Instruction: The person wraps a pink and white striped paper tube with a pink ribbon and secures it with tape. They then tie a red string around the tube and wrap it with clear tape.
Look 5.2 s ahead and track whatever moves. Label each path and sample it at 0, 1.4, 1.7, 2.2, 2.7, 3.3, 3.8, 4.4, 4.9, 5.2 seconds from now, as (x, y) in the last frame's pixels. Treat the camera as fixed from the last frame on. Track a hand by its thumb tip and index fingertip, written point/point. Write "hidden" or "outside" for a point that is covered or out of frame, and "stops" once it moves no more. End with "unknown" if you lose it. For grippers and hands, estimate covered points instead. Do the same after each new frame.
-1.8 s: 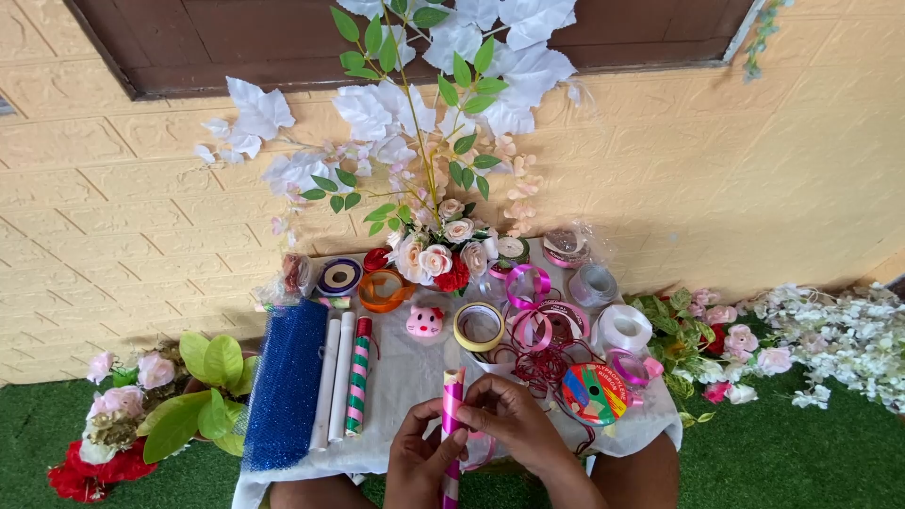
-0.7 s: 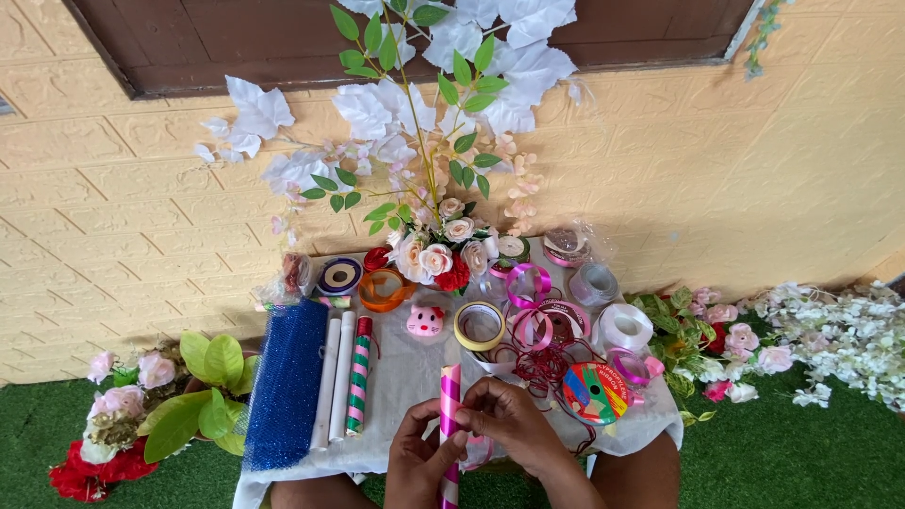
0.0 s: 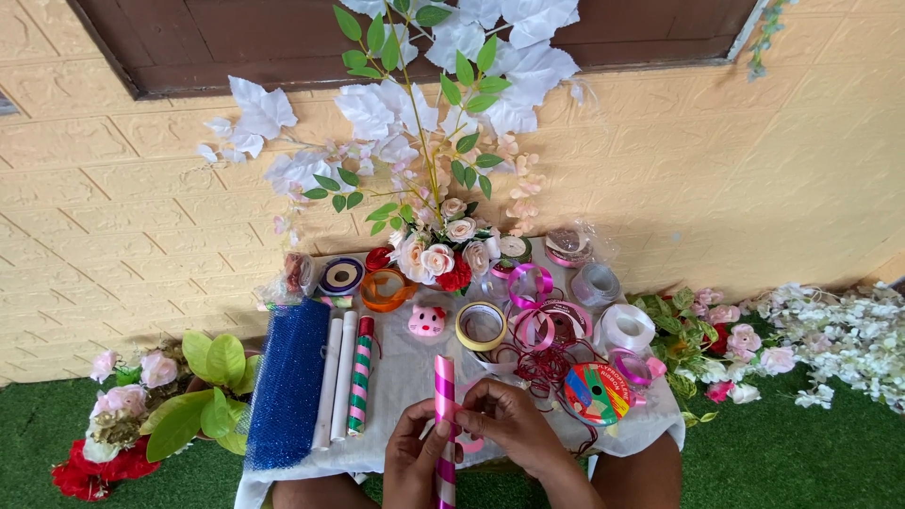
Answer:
left hand: (446, 420)/(450, 406) (461, 433)/(453, 409) (448, 427)/(452, 408) (461, 433)/(451, 410) (455, 430)/(449, 408) (443, 422)/(448, 410) (440, 416)/(445, 415) (451, 424)/(446, 412) (435, 414)/(442, 406) (451, 423)/(446, 410)

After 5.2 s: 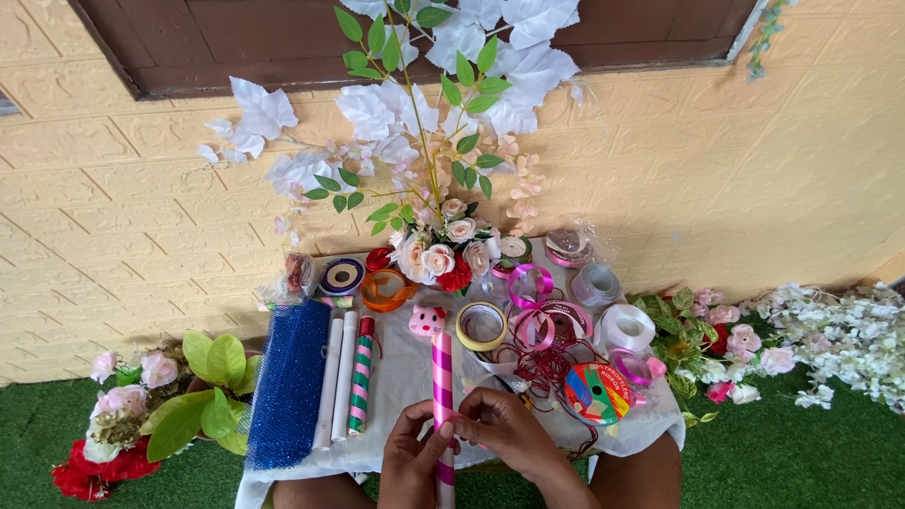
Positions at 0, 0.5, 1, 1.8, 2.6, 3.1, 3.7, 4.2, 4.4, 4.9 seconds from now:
pink striped paper tube: (443, 418) (441, 410) (442, 408) (436, 395) stops
light pink ribbon: hidden (485, 468) (486, 468) (479, 461) (479, 459) (472, 450) (473, 453) (471, 452) (471, 454) (471, 464)
left hand: (451, 423)/(446, 409) (432, 411)/(443, 397) (442, 416)/(446, 400) (434, 412)/(441, 395) (445, 411)/(437, 394) (436, 416)/(429, 389) (431, 416)/(426, 389) (430, 415)/(431, 389) (429, 413)/(434, 392) (439, 418)/(437, 400)

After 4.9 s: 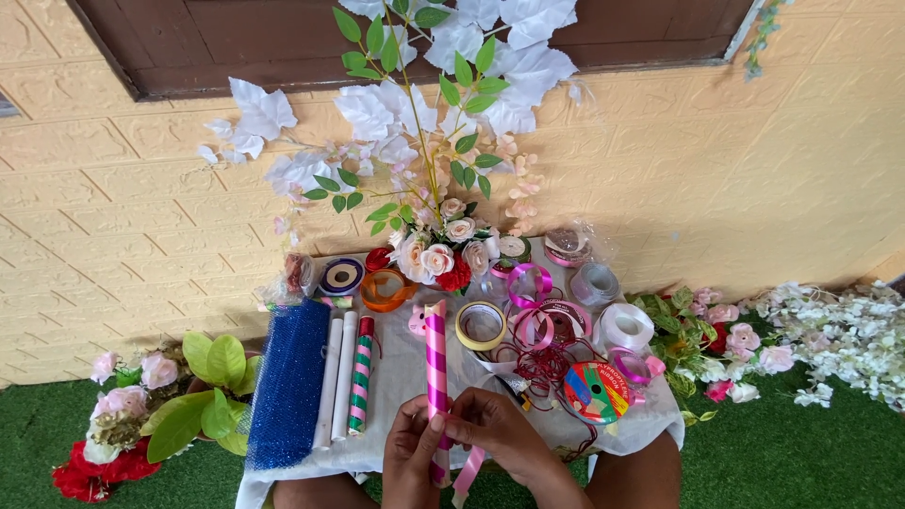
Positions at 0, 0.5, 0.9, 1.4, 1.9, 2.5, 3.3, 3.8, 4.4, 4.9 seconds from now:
pink striped paper tube: (437, 390) (427, 385) (415, 395) (400, 397) (399, 365) (389, 363) (379, 370) (389, 378) (402, 374) (407, 421)
light pink ribbon: (471, 462) (476, 463) (481, 452) (496, 455) (471, 414) (473, 410) (477, 398) (502, 366) stops
left hand: (439, 417)/(437, 399) (420, 409)/(435, 396) (418, 415)/(429, 384) (415, 411)/(415, 387) (424, 373)/(415, 356) (413, 372)/(404, 353) (415, 376)/(404, 357) (423, 385)/(411, 358) (428, 390)/(425, 359) (444, 425)/(441, 397)
right hand: (440, 421)/(453, 423) (442, 422)/(451, 425) (457, 428)/(463, 419) (455, 424)/(453, 417) (455, 396)/(445, 394) (462, 402)/(452, 387) (488, 404)/(477, 394) (499, 390)/(488, 356) (497, 370)/(486, 363) (493, 372)/(482, 371)

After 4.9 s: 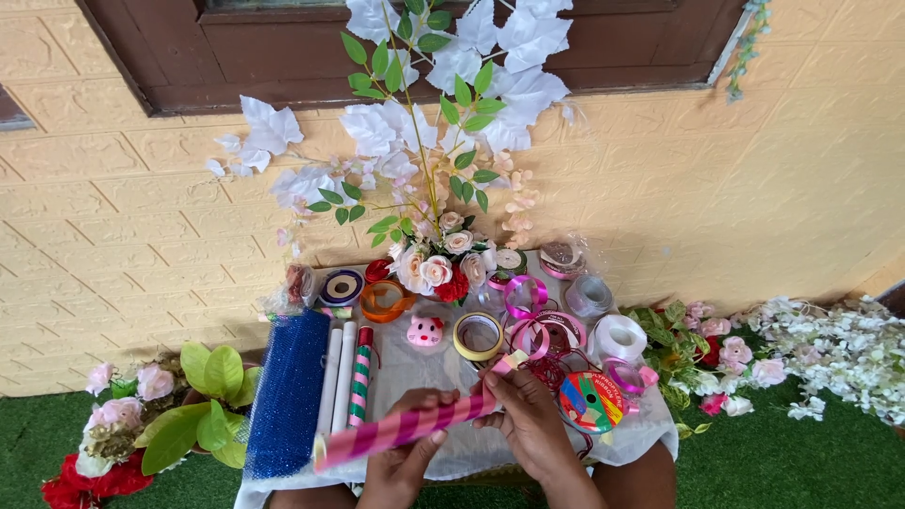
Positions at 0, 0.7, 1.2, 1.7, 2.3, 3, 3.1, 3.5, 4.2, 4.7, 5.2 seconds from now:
pink striped paper tube: (407, 427) (455, 436) (425, 449) (419, 452) (415, 455) (419, 455) (419, 455) (415, 454) stops
light pink ribbon: (499, 369) (481, 411) (488, 395) (491, 394) (488, 392) (488, 391) (488, 391) (486, 391) (492, 387) stops
left hand: (443, 431)/(440, 402) (481, 437)/(485, 424) (482, 435)/(484, 397) stops
right hand: (490, 380)/(480, 379) (475, 414)/(468, 407) (477, 406)/(477, 412) (482, 403)/(472, 398) (479, 400)/(471, 398) (480, 402)/(472, 396) (480, 402)/(472, 397) (479, 402)/(473, 397) (488, 394)/(482, 384) stops

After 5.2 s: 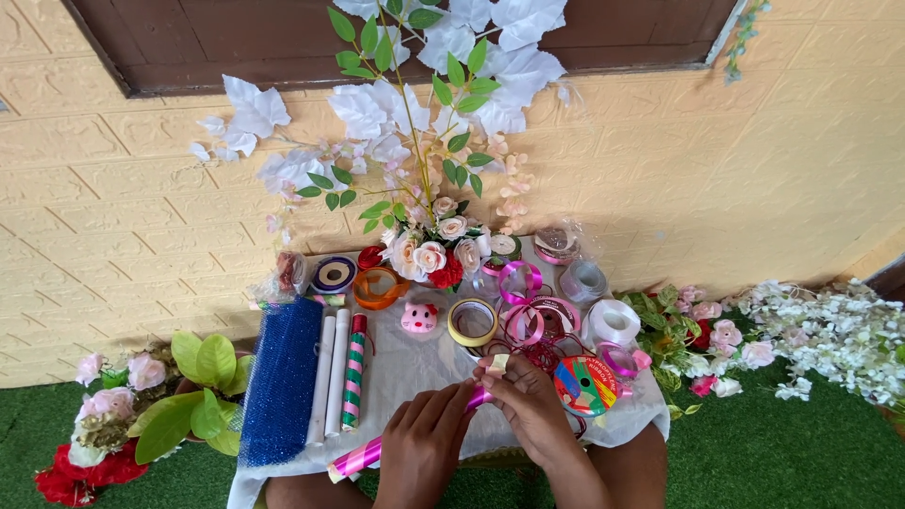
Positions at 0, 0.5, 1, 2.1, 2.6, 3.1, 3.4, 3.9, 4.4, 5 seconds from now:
pink striped paper tube: (412, 433) (416, 433) (421, 431) (442, 449) (438, 448) (445, 456) stops
light pink ribbon: (489, 370) (491, 377) (494, 385) (446, 376) (442, 372) (453, 387) (459, 392) (457, 389) (460, 394) (456, 396)
left hand: (474, 412)/(474, 383) (471, 410)/(482, 386) (468, 419)/(495, 392) (429, 424)/(448, 391) (422, 423)/(437, 377) (438, 436)/(446, 396) (439, 446)/(449, 402) (435, 438)/(450, 396) stops
right hand: (487, 381)/(482, 363) (488, 379)/(487, 355) (491, 381)/(488, 357) (474, 400)/(468, 385) (462, 413)/(452, 396) (466, 418)/(454, 400) (470, 418)/(466, 402) (467, 414)/(461, 399) (471, 407)/(465, 398) (476, 416)/(468, 404)

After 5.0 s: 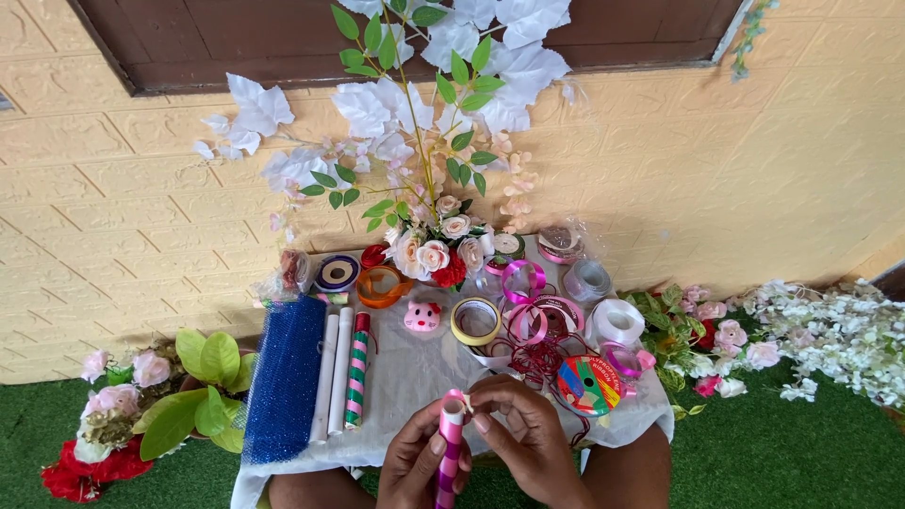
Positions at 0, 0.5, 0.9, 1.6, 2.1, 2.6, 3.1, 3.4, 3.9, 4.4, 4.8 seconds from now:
pink striped paper tube: (448, 455) (439, 461) (440, 459) (439, 458) (461, 442) (461, 422) (429, 427) (432, 429) (435, 438) (464, 434) (495, 432)
light pink ribbon: (458, 396) (461, 398) (459, 405) (462, 404) (486, 396) (489, 384) (447, 395) (445, 403) (456, 410) (491, 410) (520, 408)
left hand: (443, 437)/(456, 395) (438, 445)/(450, 405) (440, 446)/(451, 405) (441, 449)/(450, 407) (463, 438)/(476, 404) (464, 418)/(479, 387) (428, 430)/(442, 397) (430, 434)/(444, 401) (438, 447)/(452, 409) (470, 441)/(486, 408) (496, 435)/(517, 407)
right hand: (477, 416)/(469, 404) (497, 387)/(478, 383) (475, 410)/(466, 411) (473, 410)/(470, 402) (507, 406)/(496, 396) (513, 394)/(505, 386) (461, 410)/(454, 399) (451, 411)/(446, 399) (456, 422)/(448, 390) (492, 416)/(490, 398) (526, 432)/(519, 419)

